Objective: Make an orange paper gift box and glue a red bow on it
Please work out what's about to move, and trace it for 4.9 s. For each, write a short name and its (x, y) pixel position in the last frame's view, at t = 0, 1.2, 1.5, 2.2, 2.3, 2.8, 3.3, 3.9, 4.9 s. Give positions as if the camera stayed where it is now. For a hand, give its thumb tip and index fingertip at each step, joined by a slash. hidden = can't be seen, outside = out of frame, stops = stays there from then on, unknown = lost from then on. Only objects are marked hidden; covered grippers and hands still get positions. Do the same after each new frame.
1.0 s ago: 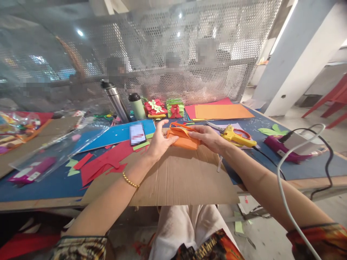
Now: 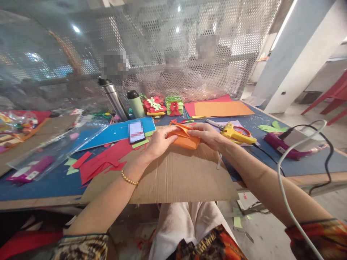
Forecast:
orange folded paper box: (185, 136) (189, 142) (189, 142) (189, 143) (189, 143) (188, 142) (186, 143) (182, 137) (177, 133)
left hand: (171, 135)/(176, 128) (176, 136)/(180, 133) (175, 138)/(177, 133) (175, 138)/(175, 132) (175, 137)/(176, 127) (175, 134)/(175, 121) (177, 134)/(175, 122) (173, 129)/(170, 118) (168, 126)/(165, 122)
right hand: (180, 131)/(177, 130) (179, 131)/(176, 133) (178, 131)/(178, 134) (179, 136)/(178, 135) (180, 138)/(178, 135) (180, 129)/(179, 136) (180, 138)/(178, 134) (182, 134)/(180, 133) (185, 138)/(179, 132)

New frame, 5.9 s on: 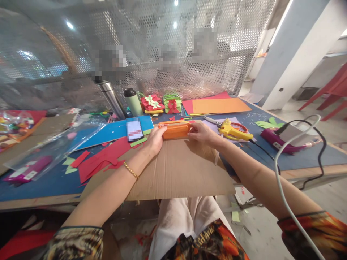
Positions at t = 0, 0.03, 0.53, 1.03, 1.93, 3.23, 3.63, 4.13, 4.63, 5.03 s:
orange folded paper box: (176, 130) (176, 130) (164, 132) (172, 137) (179, 135) (175, 132) (175, 133) (175, 134) (176, 129) (178, 131)
left hand: (162, 124)/(163, 123) (162, 123)/(162, 122) (158, 123)/(160, 123) (164, 127)/(165, 125) (174, 139)/(178, 125) (175, 141)/(175, 123) (175, 141)/(176, 124) (172, 142)/(176, 126) (174, 139)/(175, 122) (177, 139)/(176, 122)
right hand: (184, 132)/(181, 131) (184, 132)/(181, 131) (174, 131)/(171, 128) (172, 137)/(169, 135) (182, 132)/(178, 130) (180, 128)/(175, 128) (181, 128)/(177, 128) (183, 133)/(178, 130) (179, 125)/(180, 126) (177, 133)/(183, 136)

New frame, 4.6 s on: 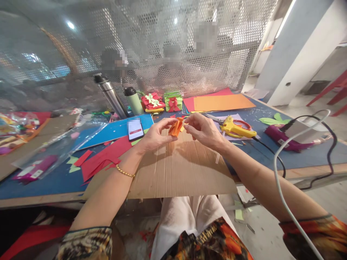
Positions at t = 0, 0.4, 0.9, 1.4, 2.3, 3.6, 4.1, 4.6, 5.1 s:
orange folded paper box: (176, 128) (178, 129) (179, 126) stops
left hand: (174, 137)/(175, 120) (178, 137)/(176, 121) (179, 132)/(173, 132) (179, 131)/(175, 129) (181, 132)/(176, 131) (176, 134)/(172, 134) (174, 135)/(171, 136) (171, 134)/(174, 134) (168, 133)/(173, 131)
right hand: (179, 124)/(181, 124) (177, 131)/(183, 134) (178, 130)/(183, 132) (177, 129)/(182, 132) (178, 130)/(183, 132) (179, 132)/(171, 127) (179, 133)/(175, 129) (183, 134)/(178, 130) (183, 132)/(177, 131)

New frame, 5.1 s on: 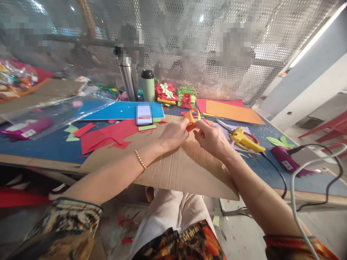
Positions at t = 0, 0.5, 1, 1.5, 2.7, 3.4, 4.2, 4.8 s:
orange folded paper box: (191, 121) (191, 122) (191, 122) (190, 119) (195, 126) (194, 129) (199, 126) (199, 125)
left hand: (178, 127)/(182, 128) (178, 128)/(183, 127) (177, 127)/(183, 126) (183, 129)/(185, 130) (177, 126)/(180, 128) (178, 126)/(178, 127) (181, 121)/(182, 122) (189, 126)/(188, 125)
right hand: (193, 130)/(187, 128) (191, 131)/(187, 129) (189, 130)/(187, 124) (193, 127)/(192, 126) (190, 131)/(188, 132) (187, 132)/(188, 135) (186, 126)/(199, 134) (187, 126)/(188, 131)

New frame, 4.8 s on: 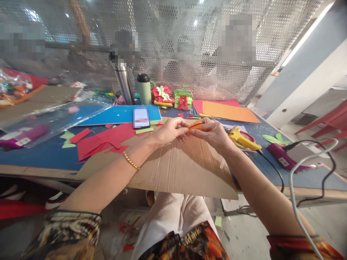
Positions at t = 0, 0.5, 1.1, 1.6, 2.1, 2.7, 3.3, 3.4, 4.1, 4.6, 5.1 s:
right hand: (183, 127)/(185, 132) (183, 129)/(184, 134) (184, 130)/(183, 131) (184, 130)/(183, 131) (185, 130)/(184, 130) (189, 125)/(188, 133) (191, 126)/(191, 134) (191, 126)/(191, 134) (187, 127)/(190, 135) (187, 127)/(186, 134) (185, 128)/(192, 137)

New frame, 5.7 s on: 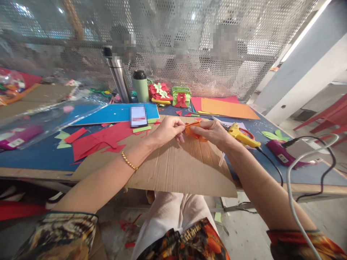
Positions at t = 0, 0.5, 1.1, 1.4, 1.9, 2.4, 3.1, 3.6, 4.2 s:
orange folded paper box: (194, 131) (194, 130) (192, 129) (193, 130) (195, 129) (184, 131) (189, 119) (192, 120) (195, 126)
left hand: (179, 126)/(181, 127) (180, 126)/(181, 126) (178, 128)/(182, 125) (184, 127)/(182, 126) (180, 128)/(181, 126) (175, 108)/(175, 119) (177, 111)/(179, 116) (175, 113)/(181, 114) (184, 120)/(187, 120)
right hand: (183, 126)/(195, 135) (183, 126)/(192, 136) (185, 125)/(185, 132) (183, 127)/(187, 134) (191, 126)/(190, 131) (184, 132)/(183, 137) (202, 120)/(192, 123) (204, 126)/(192, 119) (201, 118)/(194, 118)

